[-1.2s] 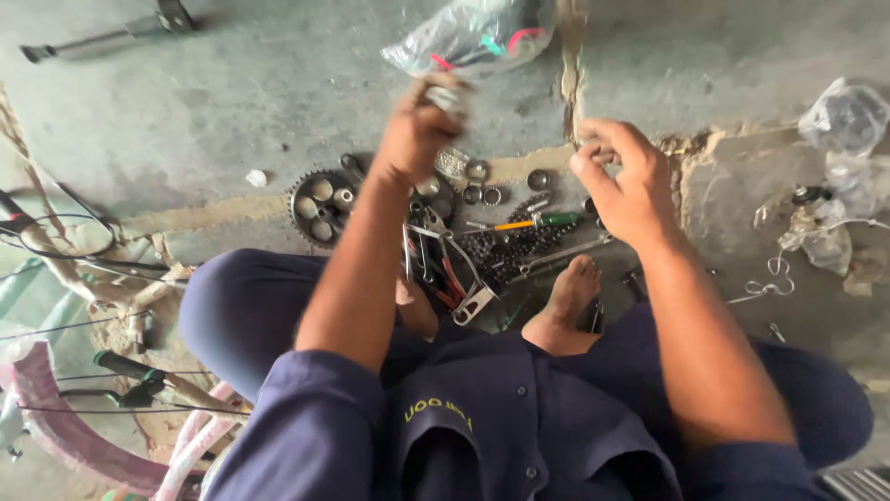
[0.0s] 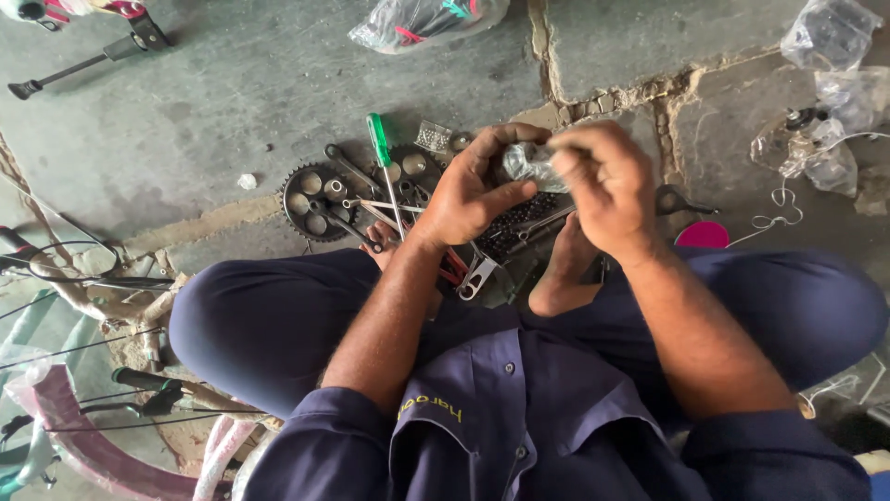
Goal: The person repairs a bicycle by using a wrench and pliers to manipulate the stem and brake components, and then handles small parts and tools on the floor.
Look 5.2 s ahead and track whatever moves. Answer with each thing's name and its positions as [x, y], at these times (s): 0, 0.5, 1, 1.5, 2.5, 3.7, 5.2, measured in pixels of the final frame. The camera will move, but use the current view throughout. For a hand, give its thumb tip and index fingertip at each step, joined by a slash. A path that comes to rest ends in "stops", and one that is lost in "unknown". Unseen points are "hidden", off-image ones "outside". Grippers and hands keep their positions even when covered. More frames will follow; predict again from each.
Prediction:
small clear plastic bag: [534, 166] [539, 160] [536, 166] [552, 167] [521, 158] hidden hidden
stack of metal bearing cups: [520, 161] [525, 159] [529, 167] [526, 171] [525, 160] [502, 184] [507, 181]
left hand: [535, 190]/[538, 133] [536, 190]/[540, 130] [541, 193]/[546, 135] [540, 201]/[545, 138] [511, 160]/[507, 119] [340, 107]/[318, 103] [272, 180]/[237, 160]
right hand: [553, 160]/[553, 148] [561, 176]/[568, 155] [546, 180]/[555, 156] [564, 152]/[574, 142] [576, 121]/[519, 122] [515, 155]/[498, 162] [512, 171]/[506, 168]

